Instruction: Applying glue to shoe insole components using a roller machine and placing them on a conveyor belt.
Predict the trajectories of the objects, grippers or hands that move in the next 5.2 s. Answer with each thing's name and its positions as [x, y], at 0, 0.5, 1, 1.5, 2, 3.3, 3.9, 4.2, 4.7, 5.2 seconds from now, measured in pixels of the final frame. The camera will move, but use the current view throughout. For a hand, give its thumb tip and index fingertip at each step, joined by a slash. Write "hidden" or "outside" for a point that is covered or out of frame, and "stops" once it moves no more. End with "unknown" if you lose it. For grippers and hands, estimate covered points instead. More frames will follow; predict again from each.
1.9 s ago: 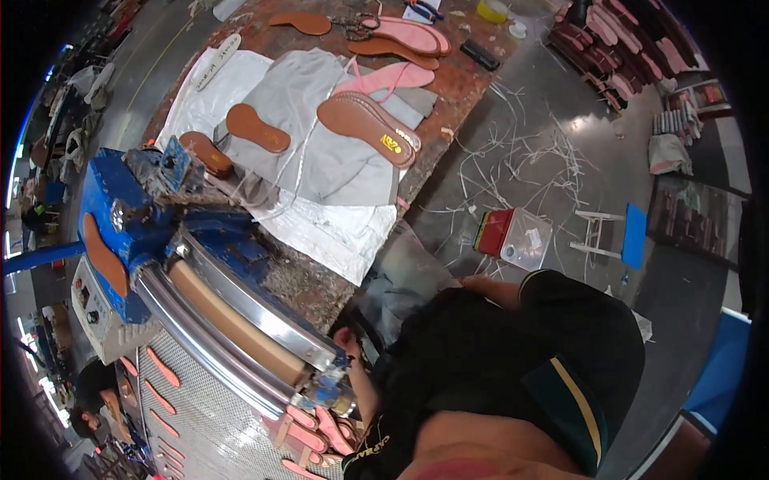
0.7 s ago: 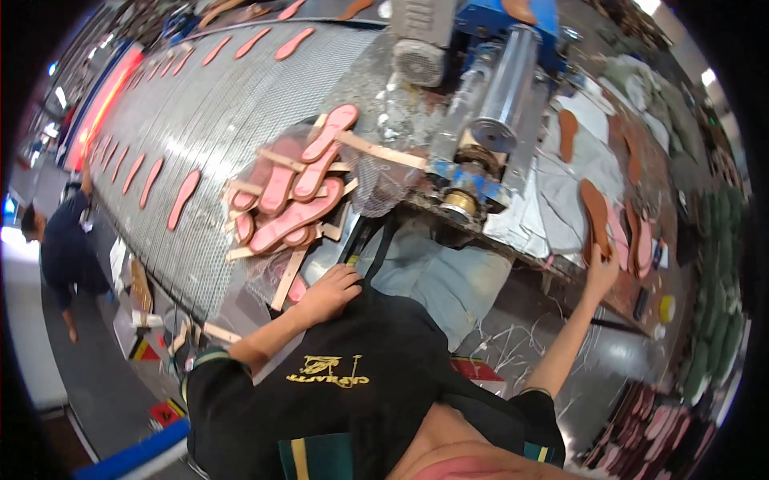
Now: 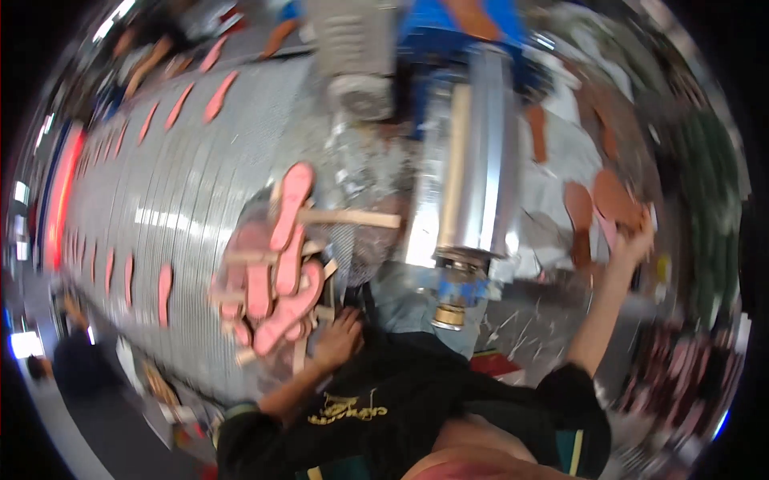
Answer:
brown and pink insole: [616, 202] [550, 169] [475, 135] [351, 127] [182, 301] [179, 323] stops
brown and pink insole: [537, 132] [537, 132] [537, 132] [537, 132] hidden [528, 124] [561, 173] [503, 157] [383, 141] [208, 205]
left hand: [360, 338]/[359, 324] [366, 303]/[372, 289] [409, 182]/[436, 106] [328, 168]/[333, 124] [173, 308]/[177, 299] [359, 209]/[355, 220] [390, 176]/[410, 125] [408, 185]/[436, 110] [335, 176]/[363, 113] [183, 216]/[204, 212]
right hand: [646, 213]/[641, 201] [616, 210]/[615, 197] [576, 216]/[566, 195] [440, 310]/[437, 308] [438, 301]/[436, 306] [527, 144]/[536, 146] [618, 188]/[615, 182] [582, 186]/[564, 164] [486, 264]/[481, 266] [485, 277]/[484, 266]

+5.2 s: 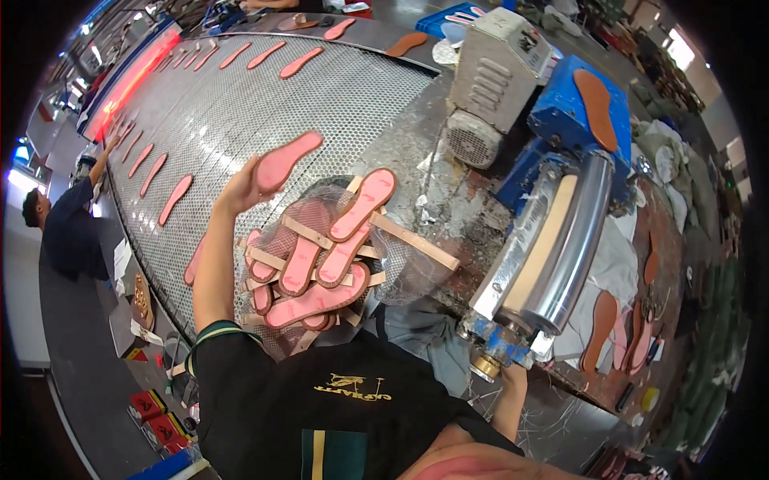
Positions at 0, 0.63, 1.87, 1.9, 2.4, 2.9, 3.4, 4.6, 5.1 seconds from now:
brown and pink insole: [288, 160] [295, 148] [369, 76] stops
brown and pink insole: [596, 108] [596, 108] [614, 113] [631, 131] [594, 275] [501, 197] [337, 131] [390, 91] [390, 91]
left hand: [258, 156]/[280, 163] [266, 152]/[277, 154] [394, 170]/[397, 168] [393, 172]/[397, 170] [493, 222]/[534, 181] [447, 201]/[499, 160] [309, 148]/[320, 139] [375, 107]/[376, 109] [405, 140]/[406, 143]
right hand: [501, 347]/[504, 337] [494, 386]/[495, 375] [641, 154]/[649, 128] [659, 181]/[666, 151] [607, 316]/[629, 281] [496, 347]/[485, 353] [472, 343]/[466, 346] [505, 352]/[500, 359] [585, 347]/[597, 351]

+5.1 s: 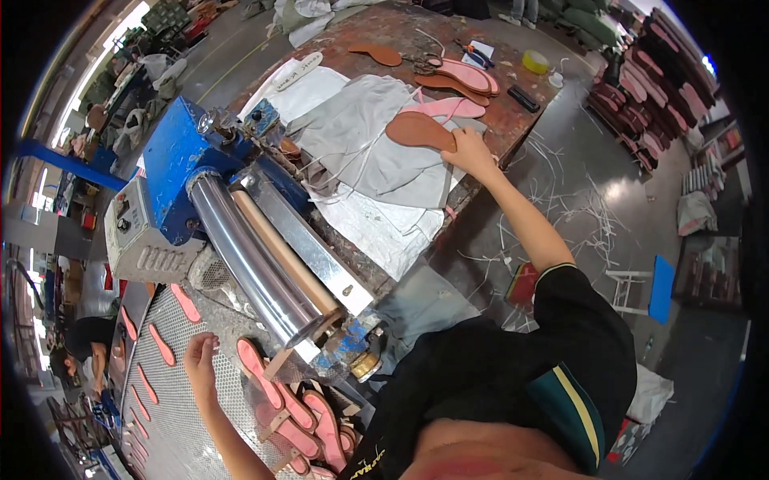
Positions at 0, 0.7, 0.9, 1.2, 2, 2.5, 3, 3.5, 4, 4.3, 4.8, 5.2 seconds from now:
brown and pink insole: [427, 133] [428, 131] [425, 116] [317, 206] [237, 306] outside [286, 478] hidden hidden hidden outside outside
brown and pink insole: hidden [424, 148] [424, 148] [424, 148] [424, 148] [424, 148] [424, 148] [425, 132] [351, 168] [293, 223] [243, 309] [276, 475]
left hand: [206, 339]/[210, 337] [224, 329]/[224, 322] [224, 332]/[222, 321] [230, 304]/[213, 270] [249, 351]/[208, 324] outside/[265, 476] outside [220, 397]/[221, 385] [229, 315]/[210, 281] [265, 314]/[230, 261] [252, 353]/[216, 321] [294, 479]/[270, 476]
right hand: [445, 154]/[455, 138] [467, 154]/[466, 142] [459, 132]/[454, 120] [362, 152]/[335, 150] [417, 287]/[407, 278] [416, 290]/[412, 288] [417, 298]/[418, 293] [450, 152]/[459, 135] [410, 167]/[382, 136] [382, 191]/[366, 168] [417, 310]/[425, 310] [411, 305]/[419, 307]

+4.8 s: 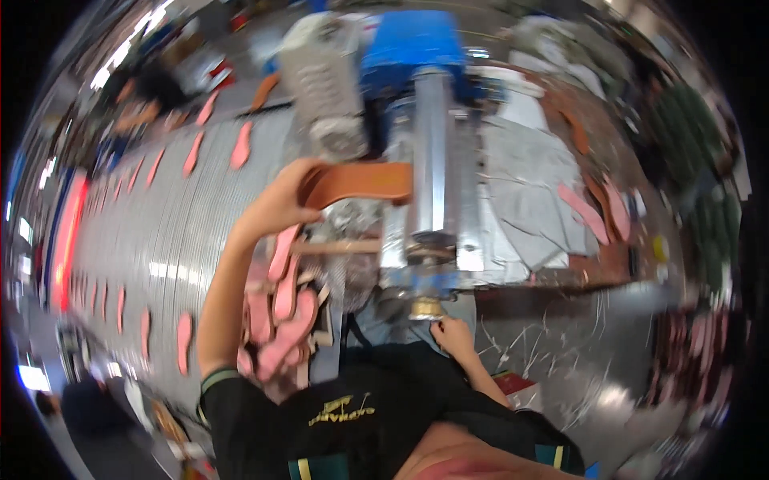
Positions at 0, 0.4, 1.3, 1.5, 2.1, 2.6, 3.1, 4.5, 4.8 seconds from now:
brown and pink insole: [358, 182] [208, 320] [220, 372] [219, 372] [213, 371] [188, 357] stops
stack of brown and pink insoles: [480, 120] [480, 120] [480, 120] [480, 120] [480, 120] [480, 120] [467, 113] [445, 344] [438, 347]
left hand: [322, 218]/[326, 166] [220, 340]/[199, 317] [222, 360]/[235, 366] [227, 358]/[234, 367] [217, 360]/[222, 365] [313, 319]/[313, 328] [356, 328]/[345, 325] [449, 333]/[444, 318] [441, 332]/[431, 313]
right hand: [436, 322]/[439, 328] [435, 315]/[438, 322] [437, 314]/[438, 322] [436, 315]/[438, 323] [434, 319]/[437, 328] [485, 261]/[477, 266] [458, 124]/[470, 124] [446, 371]/[447, 355] [443, 366]/[440, 355]

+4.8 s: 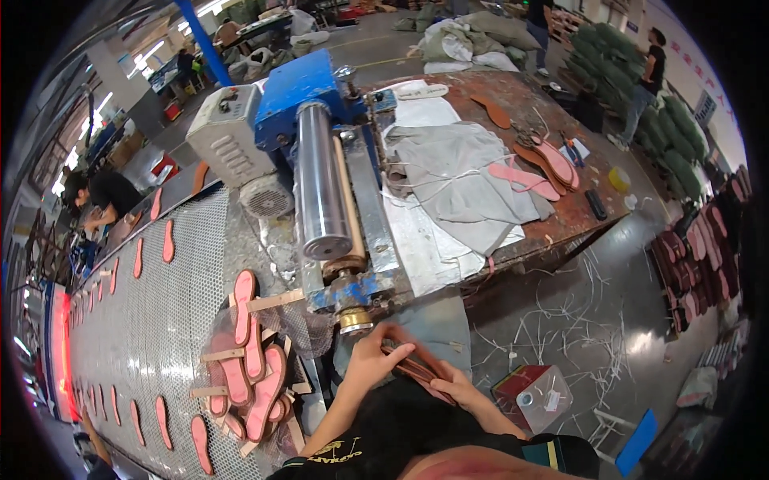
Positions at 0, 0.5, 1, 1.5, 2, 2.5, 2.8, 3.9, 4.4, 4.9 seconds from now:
stack of brown and pink insoles: [418, 362] [434, 359] [465, 81] [300, 80] stops
brown and pink insole: hidden hidden hidden hidden [276, 58] [431, 153] [354, 179] [188, 377] [182, 282] [185, 228]
left hand: [410, 345]/[396, 331] [408, 330]/[405, 323] [415, 329]/[410, 327] [416, 331]/[412, 326] [417, 330]/[413, 327] [326, 356]/[322, 357] [270, 233]/[260, 188] [176, 394]/[191, 391] [164, 301]/[173, 307] [246, 286]/[240, 277]
right hand: [432, 379]/[428, 370] [439, 389]/[436, 377] [480, 144]/[486, 102] [280, 81]/[308, 63] [294, 71]/[304, 46] [466, 167]/[458, 131] [398, 192]/[393, 155] [442, 338]/[447, 341] [450, 334]/[455, 339] [446, 182]/[438, 178]

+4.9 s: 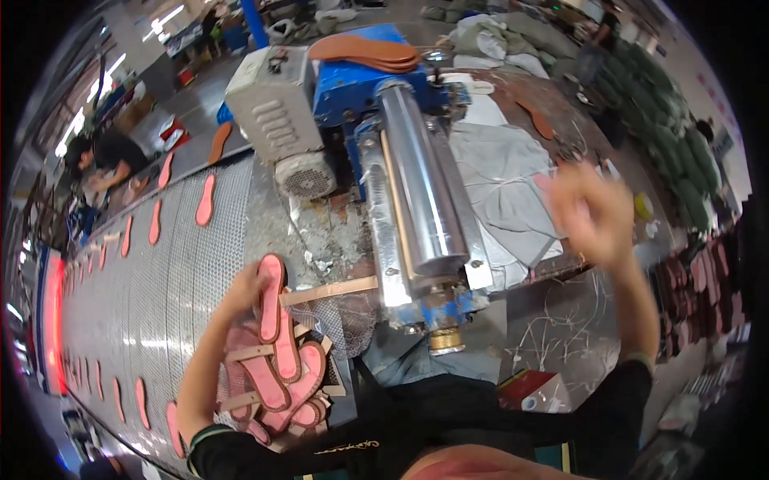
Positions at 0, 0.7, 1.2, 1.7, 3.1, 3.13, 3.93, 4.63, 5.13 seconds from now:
brown and pink insole: hidden [363, 32] [488, 166] [369, 186] [260, 181] stops
stack of pink and brown insoles: [613, 196] [613, 196] [613, 196] [613, 196] [613, 196] [613, 196] [605, 176] [603, 175] [586, 173]
left hand: [271, 270]/[263, 259] [279, 282]/[265, 264] [304, 216]/[294, 165] [318, 238]/[338, 160] [229, 206]/[231, 214] [237, 211]/[238, 219] [306, 206]/[311, 196] [308, 212]/[312, 199] [311, 217]/[314, 203]
right hand: [554, 209]/[546, 203] [426, 34]/[421, 19] [535, 187]/[526, 158] [491, 332]/[485, 329] [467, 334]/[471, 349] [464, 333]/[468, 348] [579, 185]/[602, 166] [600, 187]/[609, 178] [576, 198]/[585, 179]

